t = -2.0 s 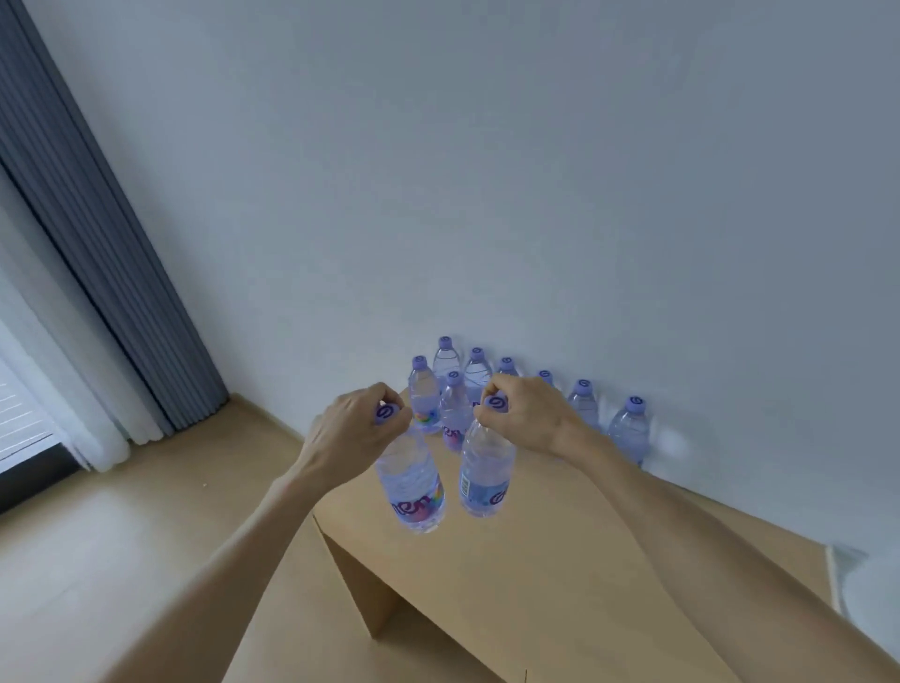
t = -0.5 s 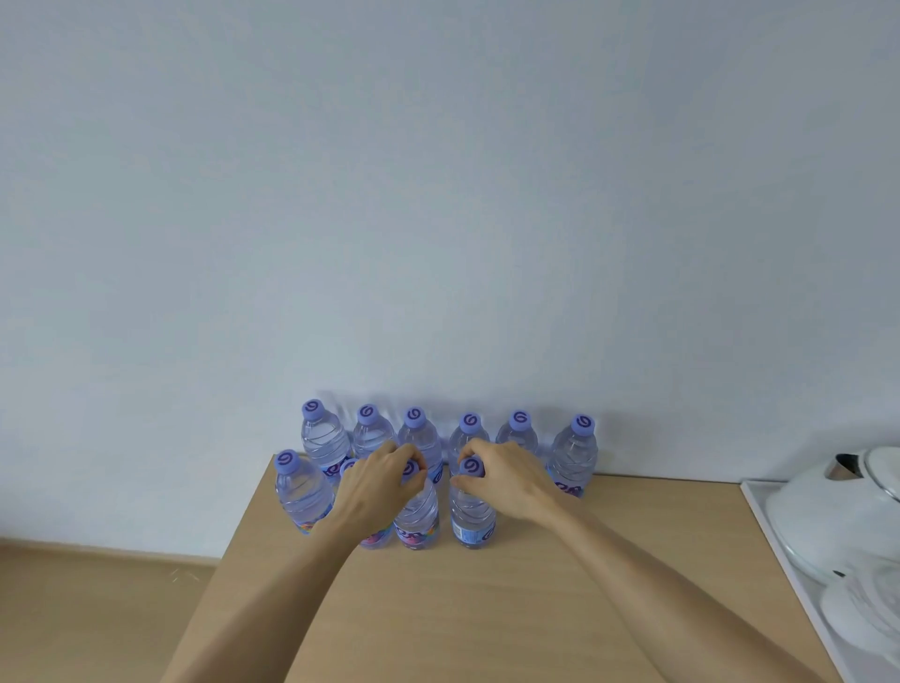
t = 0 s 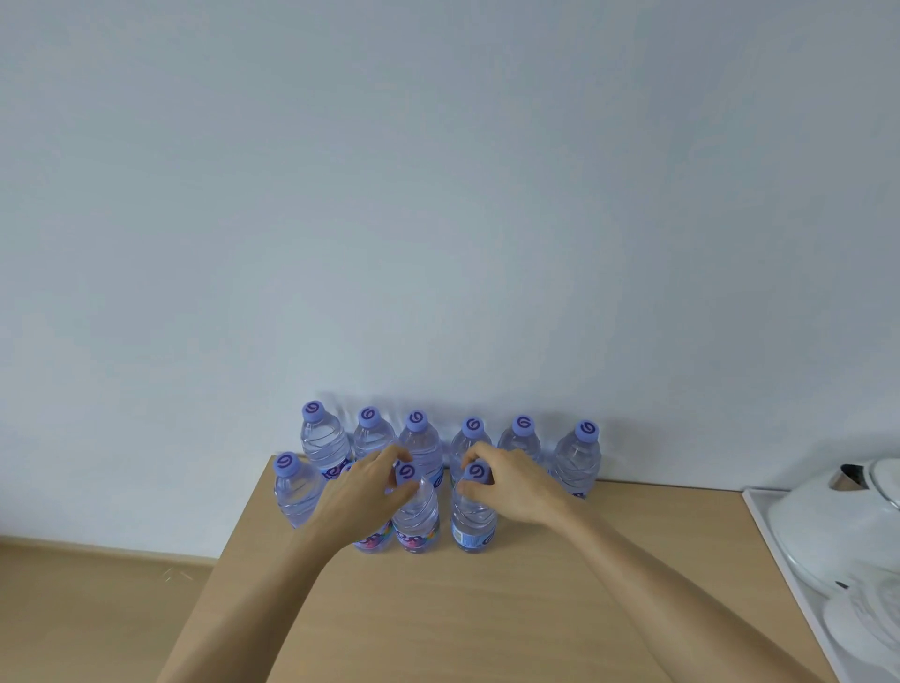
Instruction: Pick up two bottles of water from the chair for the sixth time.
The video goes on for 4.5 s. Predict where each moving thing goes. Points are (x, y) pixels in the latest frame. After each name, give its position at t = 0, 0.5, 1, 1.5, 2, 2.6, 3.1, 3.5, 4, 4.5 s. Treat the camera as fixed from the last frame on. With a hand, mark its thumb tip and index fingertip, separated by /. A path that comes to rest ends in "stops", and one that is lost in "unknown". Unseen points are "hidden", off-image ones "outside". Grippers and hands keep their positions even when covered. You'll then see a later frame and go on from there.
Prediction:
left hand: (416, 477)/(410, 460) (419, 453)/(427, 446) (629, 475)/(655, 481) unknown
right hand: (459, 484)/(466, 471) (492, 474)/(499, 457) (757, 569)/(763, 555) unknown

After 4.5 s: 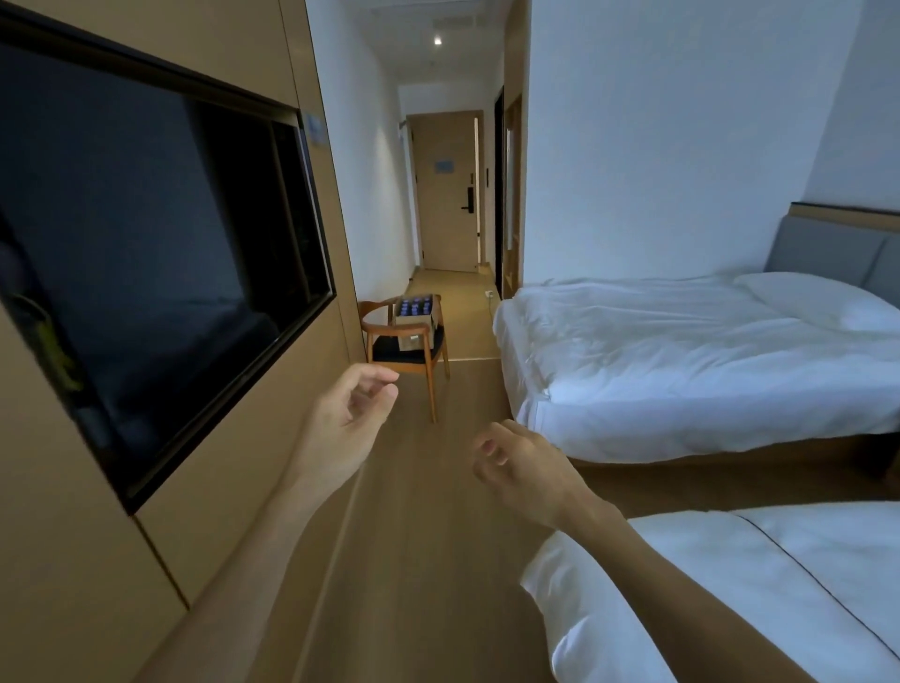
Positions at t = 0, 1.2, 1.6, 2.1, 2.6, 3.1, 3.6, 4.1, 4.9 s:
left hand: (391, 392)/(398, 383) (427, 254)/(429, 252) (437, 241)/(439, 239) (430, 239)/(430, 237) (424, 240)/(426, 239) (419, 256)/(420, 255) (407, 279)/(408, 278) (412, 301)/(411, 303) (416, 298)/(413, 301)
right hand: (472, 464)/(471, 452) (460, 282)/(460, 283) (463, 261)/(464, 262) (452, 256)/(452, 255) (444, 254)/(444, 255) (436, 260)/(435, 262) (423, 283)/(423, 285) (426, 300)/(422, 303) (423, 294)/(423, 295)

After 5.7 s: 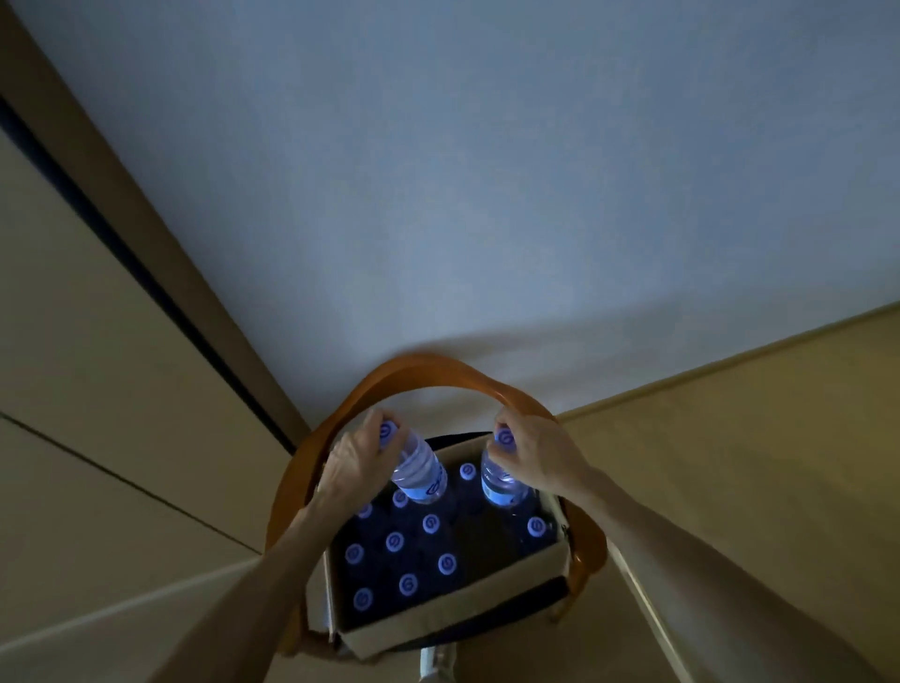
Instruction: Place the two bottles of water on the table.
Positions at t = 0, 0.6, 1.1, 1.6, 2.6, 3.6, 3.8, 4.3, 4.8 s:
water bottle with blue label: (415, 465) outside hidden hidden hidden hidden hidden hidden hidden
water bottle with blue label: (503, 470) (214, 358) outside outside hidden hidden hidden hidden hidden
left hand: (404, 428)/(400, 431) outside unknown
right hand: (489, 442)/(501, 439) (125, 286)/(159, 281) outside unknown

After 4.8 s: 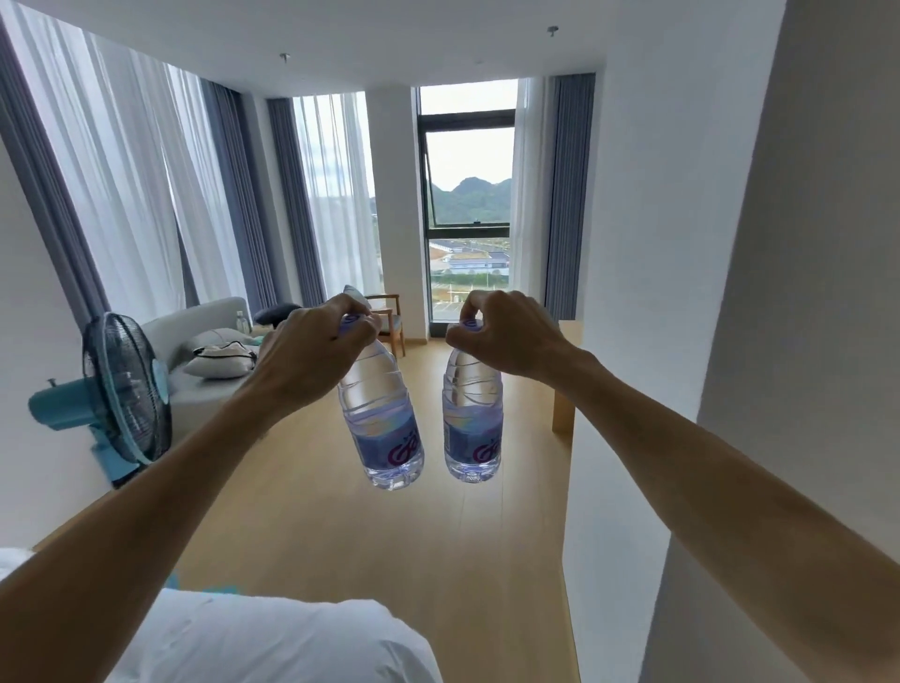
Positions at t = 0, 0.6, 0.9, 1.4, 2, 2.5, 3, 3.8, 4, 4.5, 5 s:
water bottle with blue label: (378, 408) (411, 326) (422, 295) (455, 284) (487, 278) (525, 268) (576, 278) (626, 319) (630, 328) stops
water bottle with blue label: (472, 407) (466, 332) (468, 304) (489, 290) (517, 281) (549, 273) (597, 284) (640, 319) (641, 326) (635, 333) (636, 333)
left hand: (374, 315)/(367, 318) (412, 269)/(409, 274) (425, 249)/(422, 254) (458, 250)/(454, 255) (488, 250)/(486, 253) (527, 246)/(526, 249) (580, 257)/(578, 260) (632, 299)/(631, 301) (635, 308)/(636, 311) (635, 314)/(641, 315) (624, 295)/(628, 295)
right hand: (448, 332)/(467, 327) (452, 285)/(462, 285) (461, 268)/(469, 268) (483, 263)/(488, 263) (511, 258)/(517, 259) (549, 255)/(554, 256) (599, 265)/(603, 268) (643, 302)/(645, 304) (644, 309)/(647, 311) (637, 317)/(641, 318) (634, 296)/(638, 299)

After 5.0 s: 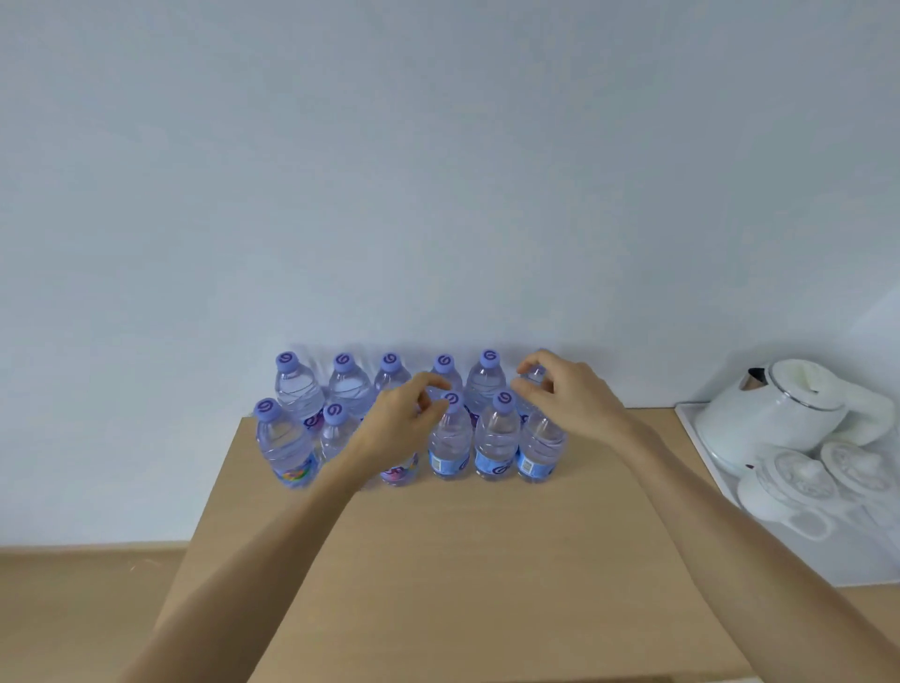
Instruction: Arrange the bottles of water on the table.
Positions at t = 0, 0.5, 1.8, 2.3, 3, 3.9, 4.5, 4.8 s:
left hand: (441, 400)/(448, 390) (268, 432)/(284, 427) (297, 374)/(298, 358) (300, 373)/(294, 360) (300, 374)/(294, 362) (311, 353)/(301, 329) (393, 369)/(401, 352) (389, 366)/(378, 353)
right hand: (516, 380)/(522, 378) (403, 402)/(410, 403) (333, 375)/(341, 362) (316, 367)/(351, 363) (327, 365)/(336, 352) (389, 329)/(389, 323) (437, 381)/(439, 360) (430, 376)/(425, 358)

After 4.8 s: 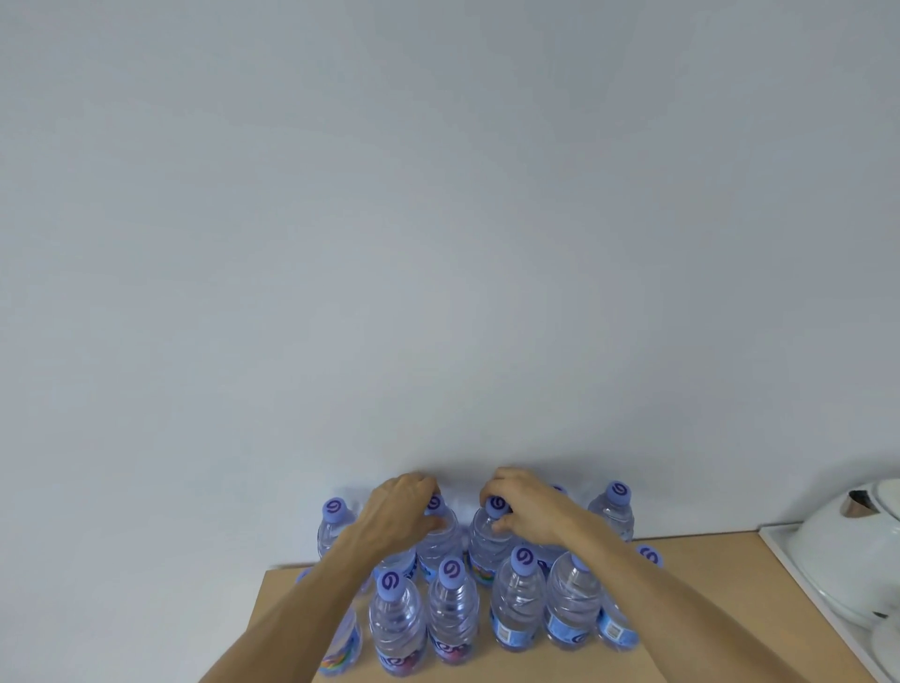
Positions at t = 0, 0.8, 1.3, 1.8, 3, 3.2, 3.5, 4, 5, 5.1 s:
clear water bottle with purple cap: (610, 515) (610, 515) (610, 515) (610, 515) (587, 527) (587, 526) (586, 525) (591, 525) (582, 528) (582, 528)
left hand: (443, 512)/(429, 495) (445, 508)/(431, 492) (444, 508)/(431, 490) (481, 495)/(466, 471) (542, 504)/(539, 480) (552, 509)/(534, 480) (535, 501)/(548, 482) (546, 503)/(540, 480) (323, 547)/(309, 538) (324, 577)/(299, 569)
right hand: (491, 522)/(481, 498) (483, 510)/(475, 480) (478, 507)/(480, 486) (529, 474)/(524, 464) (588, 505)/(568, 483) (583, 513)/(583, 488) (585, 511)/(593, 498) (581, 508)/(575, 484) (400, 566)/(397, 533) (385, 607)/(375, 561)

